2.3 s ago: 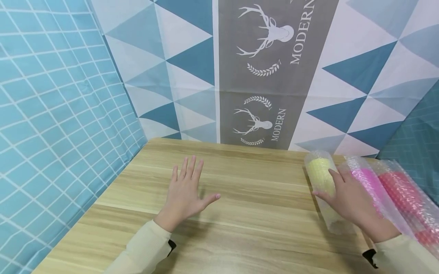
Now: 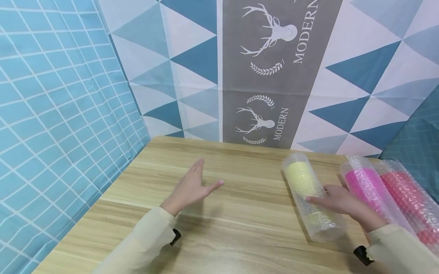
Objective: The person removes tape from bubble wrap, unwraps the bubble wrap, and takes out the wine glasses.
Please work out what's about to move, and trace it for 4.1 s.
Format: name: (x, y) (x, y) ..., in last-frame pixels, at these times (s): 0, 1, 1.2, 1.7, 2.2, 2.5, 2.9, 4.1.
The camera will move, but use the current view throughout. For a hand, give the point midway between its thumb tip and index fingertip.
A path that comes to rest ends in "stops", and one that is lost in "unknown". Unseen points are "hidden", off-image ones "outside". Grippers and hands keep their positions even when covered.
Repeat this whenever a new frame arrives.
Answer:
yellow plastic wine glass: (307, 189) (284, 188) (280, 188) (270, 190) (261, 191) (256, 191) (253, 190) (250, 190)
clear bubble wrap sheet: (311, 197) (288, 196) (284, 197) (274, 198) (265, 199) (261, 199) (258, 199) (253, 199)
left hand: (208, 169) (211, 169) (213, 169) (218, 171) (224, 177) (228, 181) (236, 191) (241, 202)
right hand: (313, 195) (288, 198) (283, 199) (272, 201) (262, 200) (258, 201) (255, 200) (255, 197)

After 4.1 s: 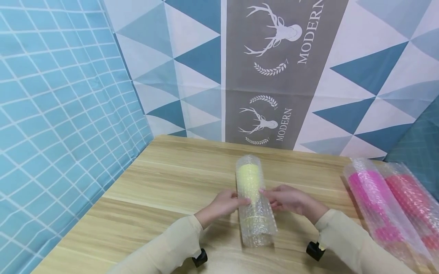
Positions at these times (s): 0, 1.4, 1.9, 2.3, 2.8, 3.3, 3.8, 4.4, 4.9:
yellow plastic wine glass: (252, 191) (244, 181) stops
clear bubble wrap sheet: (254, 199) (245, 188) stops
left hand: (243, 202) (240, 190) stops
right hand: (256, 198) (251, 183) (254, 165) (248, 165) (241, 160) (241, 163) (248, 161) stops

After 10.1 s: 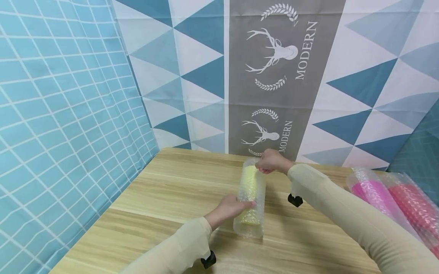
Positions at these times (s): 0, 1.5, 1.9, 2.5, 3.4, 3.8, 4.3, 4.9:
clear bubble wrap sheet: (251, 198) (257, 201) (259, 202) (260, 203) (262, 204) (262, 204) (259, 204) (251, 202)
left hand: (246, 208) (243, 205) (243, 205) (245, 203) (245, 204) (247, 192) (248, 202) (218, 200)
right hand: (257, 170) (287, 180) (291, 186) (275, 202) (277, 220) stops

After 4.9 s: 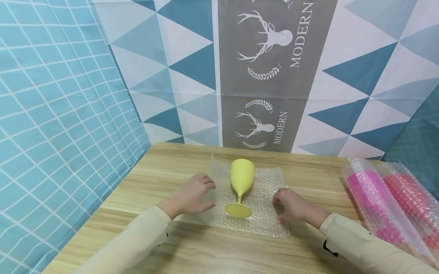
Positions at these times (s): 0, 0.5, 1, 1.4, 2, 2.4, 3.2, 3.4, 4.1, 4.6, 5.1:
left hand: (211, 197) (197, 207) (197, 207) (201, 203) (212, 184) (222, 173) (240, 158) (246, 161) (251, 169) (247, 168) (243, 169)
right hand: (272, 216) (273, 216) (271, 215) (277, 213) (280, 205) (278, 209) (276, 216) (276, 215) (276, 212) (277, 213) (278, 215)

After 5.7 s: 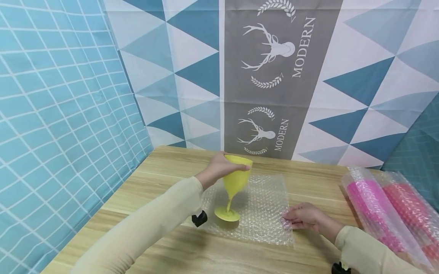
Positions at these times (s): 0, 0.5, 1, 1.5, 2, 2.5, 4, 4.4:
yellow plastic wine glass: (234, 185) (227, 174) (213, 163) (198, 152) (190, 139) (189, 139) (181, 143) (181, 143)
left hand: (237, 165) (226, 155) (212, 147) (195, 137) (186, 124) (186, 126) (175, 141) (189, 160)

